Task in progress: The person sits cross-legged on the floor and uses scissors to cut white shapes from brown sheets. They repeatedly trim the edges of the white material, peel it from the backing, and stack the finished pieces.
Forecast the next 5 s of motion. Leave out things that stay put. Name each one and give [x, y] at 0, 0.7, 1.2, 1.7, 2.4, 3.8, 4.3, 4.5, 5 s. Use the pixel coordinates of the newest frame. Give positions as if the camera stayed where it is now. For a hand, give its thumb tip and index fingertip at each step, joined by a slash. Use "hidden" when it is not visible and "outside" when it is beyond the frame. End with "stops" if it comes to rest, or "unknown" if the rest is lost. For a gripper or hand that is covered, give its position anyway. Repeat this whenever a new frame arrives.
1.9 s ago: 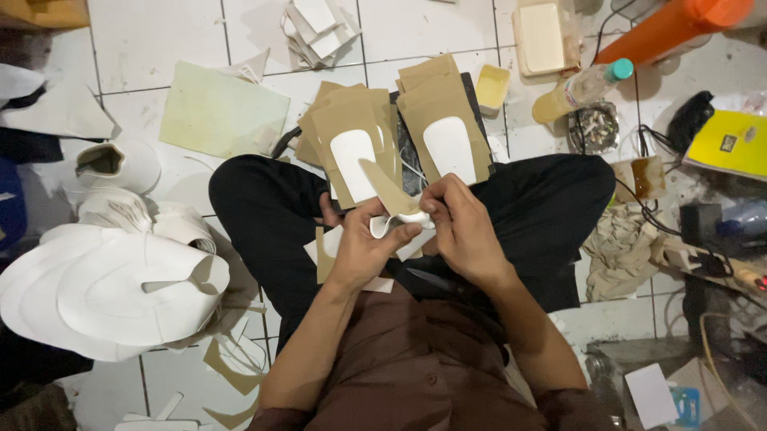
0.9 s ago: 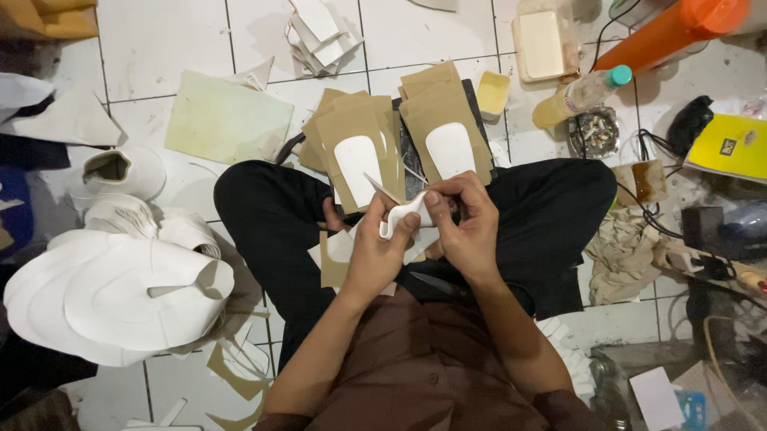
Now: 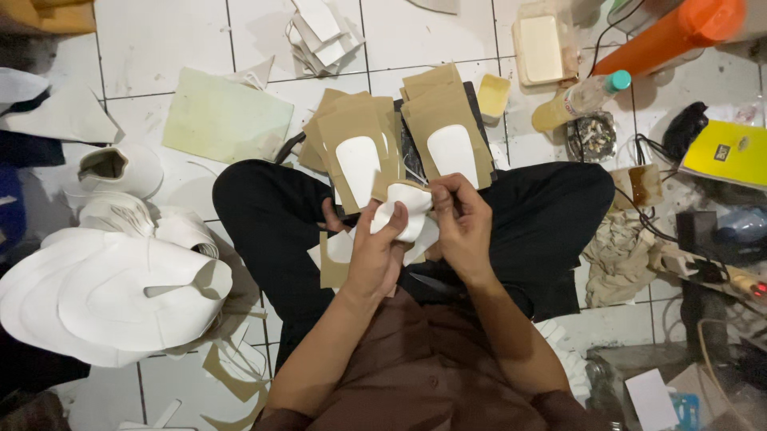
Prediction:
white shoe tongue piece with brown backing: [404, 211] [404, 205] [404, 209] [407, 203] [408, 206] [413, 231] [414, 205] [416, 212] [425, 214]
left hand: [403, 198]/[401, 187] [400, 200]/[400, 183] [393, 199]/[391, 204] [401, 201]/[394, 180] [402, 202]/[385, 161] [425, 195]/[417, 192] [416, 204]/[403, 189] [407, 201]/[396, 195] [413, 207]/[412, 199]
right hand: [440, 186]/[429, 191] [422, 194]/[423, 196] [423, 198]/[432, 192] [415, 200]/[426, 191] [434, 190]/[436, 190] [420, 201]/[427, 203] [428, 193]/[439, 181] [434, 188]/[442, 182] [439, 188]/[442, 184]

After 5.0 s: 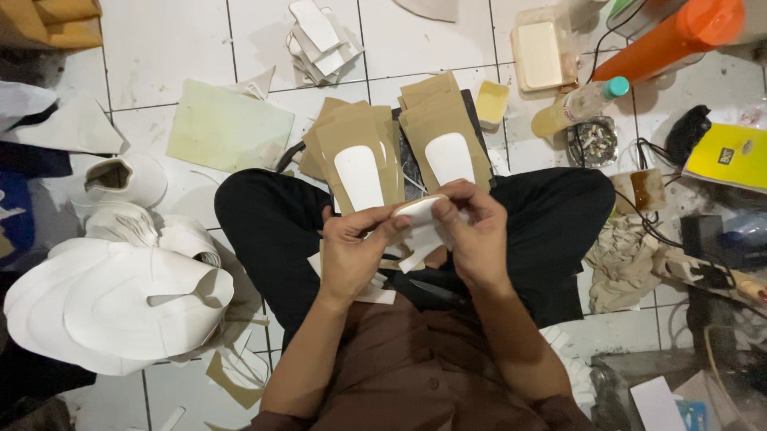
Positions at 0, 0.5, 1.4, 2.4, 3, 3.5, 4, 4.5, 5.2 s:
white shoe tongue piece with brown backing: [421, 225] [419, 208] [385, 167] [304, 42] stops
white shoe tongue piece with brown backing: [358, 169] [358, 169] [358, 169] [361, 180] [359, 175] [401, 221] [389, 223] [352, 205] [388, 223]
large black scissors: [453, 299] [453, 299] [453, 299] [489, 313] [506, 302] [498, 197] [463, 212] [434, 296] [439, 276]
left hand: [407, 219]/[406, 211] [425, 226]/[407, 179] [380, 175]/[368, 168] [355, 158]/[323, 146] [362, 164]/[315, 140] [420, 212]/[408, 188] [409, 234]/[394, 206] [366, 210]/[354, 185] [400, 214]/[383, 189]
right hand: [434, 199]/[437, 194] [440, 179]/[488, 139] [394, 189]/[414, 145] [500, 339]/[516, 314] [490, 303]/[520, 304] [435, 238]/[467, 223] [437, 231]/[430, 229] [437, 333]/[416, 309] [450, 318]/[402, 254]

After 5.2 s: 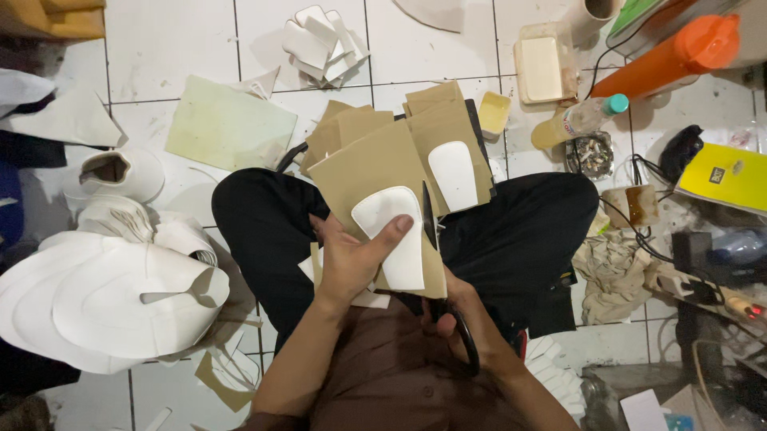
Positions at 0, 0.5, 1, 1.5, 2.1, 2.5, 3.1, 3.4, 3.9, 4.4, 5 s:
white shoe tongue piece with brown backing: [388, 226] [401, 239] [400, 260] [390, 271] [376, 269] [378, 197] [370, 212] [363, 213] [368, 221] [366, 223] [346, 207]
large black scissors: [441, 281] [453, 280] [455, 299] [459, 308] [461, 309] [443, 271] [445, 283] [449, 299] [453, 310] [454, 310] [470, 316]
left hand: [405, 218]/[388, 193] [419, 231]/[399, 195] [420, 243]/[416, 225] [429, 262]/[419, 260] [416, 267]/[396, 247] [402, 213]/[381, 193] [402, 224]/[373, 183] [394, 232]/[370, 174] [397, 239]/[372, 175] [397, 242]/[377, 177] [366, 215]/[367, 175]
right hand: [454, 323]/[404, 258] [474, 338]/[427, 315] [487, 353]/[445, 336] [488, 362]/[451, 336] [492, 353]/[466, 343] [451, 320]/[429, 306] [480, 336]/[439, 319] [453, 348]/[455, 330] [479, 356]/[456, 341] [479, 355]/[464, 345] [477, 342]/[489, 316]

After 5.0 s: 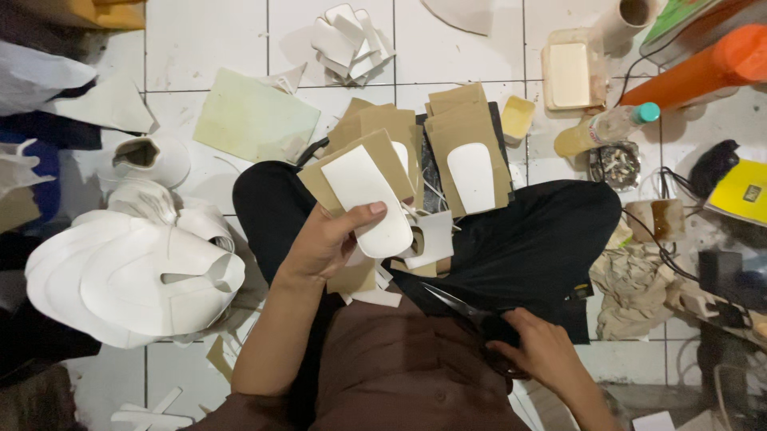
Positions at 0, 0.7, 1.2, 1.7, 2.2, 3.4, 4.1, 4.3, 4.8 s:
white shoe tongue piece with brown backing: [366, 199] [425, 255] [429, 229] [433, 241] [435, 235] [409, 218] [426, 219] [421, 220] [420, 222]
large black scissors: [482, 320] [470, 302] stops
left hand: [384, 208]/[388, 170] [413, 270]/[413, 245] [441, 271]/[435, 237] [415, 233]/[420, 218] [434, 228]/[435, 232] [412, 211]/[416, 210] [429, 215]/[426, 214] [427, 208]/[426, 207] [450, 236]/[428, 236]
right hand: [487, 346]/[501, 321] [456, 297]/[447, 227] [430, 258]/[427, 248] [461, 223]/[455, 231] [472, 216]/[469, 226] [444, 215]/[455, 196] [478, 208]/[460, 214] [476, 218]/[463, 221] [445, 221]/[445, 219]

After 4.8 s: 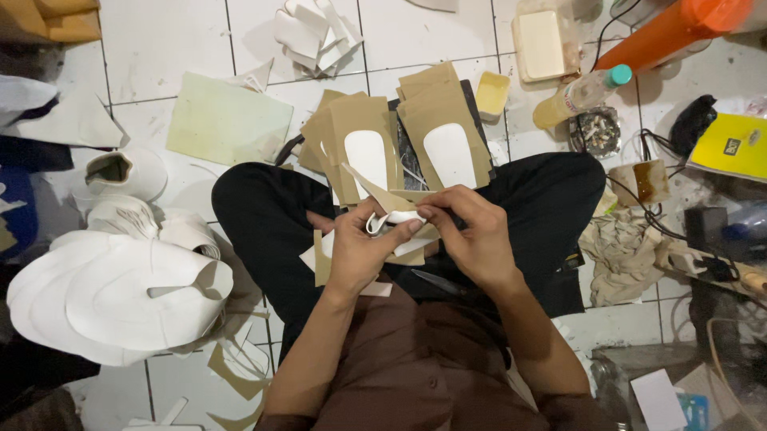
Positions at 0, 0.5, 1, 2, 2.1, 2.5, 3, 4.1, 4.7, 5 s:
white shoe tongue piece with brown backing: [394, 212] [397, 214] [398, 217] [384, 214] [398, 228] [406, 222] [399, 217] [409, 230] [408, 218] [403, 223]
left hand: [425, 224]/[404, 226] [417, 218]/[408, 208] [422, 216]/[407, 228] [396, 211]/[386, 207] [410, 224]/[402, 216] [411, 217]/[404, 211] [389, 205]/[401, 186] [398, 212]/[398, 208] [399, 209]/[389, 202] [409, 210]/[397, 187]
right hand: [419, 209]/[419, 207] [432, 204]/[429, 205] [421, 202]/[422, 202] [420, 199]/[420, 199] [423, 198]/[419, 203] [421, 214]/[426, 213] [407, 212]/[421, 185] [424, 212]/[429, 210] [417, 196]/[430, 169] [406, 215]/[420, 200]

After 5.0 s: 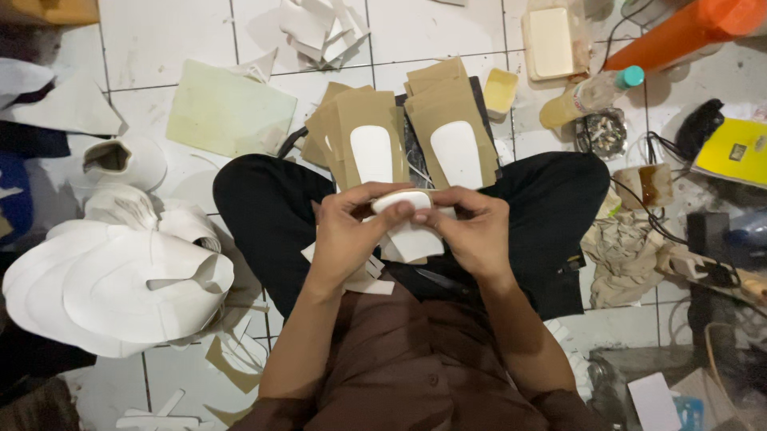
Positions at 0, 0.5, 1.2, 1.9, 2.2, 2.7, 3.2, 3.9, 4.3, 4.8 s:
white shoe tongue piece with brown backing: [409, 221] [406, 220] [409, 216] [404, 196] [407, 194] [406, 200] [402, 205] [397, 200] [394, 175] outside
left hand: [416, 209]/[404, 185] [407, 207]/[402, 197] [408, 210]/[398, 193] [381, 183]/[382, 186] [383, 187]/[383, 184] [397, 198]/[395, 187] [404, 197]/[402, 196] [396, 198]/[385, 181] [396, 187]/[383, 163] [320, 29]/[297, 21]
right hand: [412, 213]/[426, 198] [412, 214]/[422, 189] [419, 190]/[431, 185] [418, 184]/[432, 158] [420, 184]/[431, 168] [435, 183]/[433, 179] [426, 187]/[423, 189] [398, 190]/[415, 157] [406, 173]/[419, 152] [441, 147]/[443, 134]

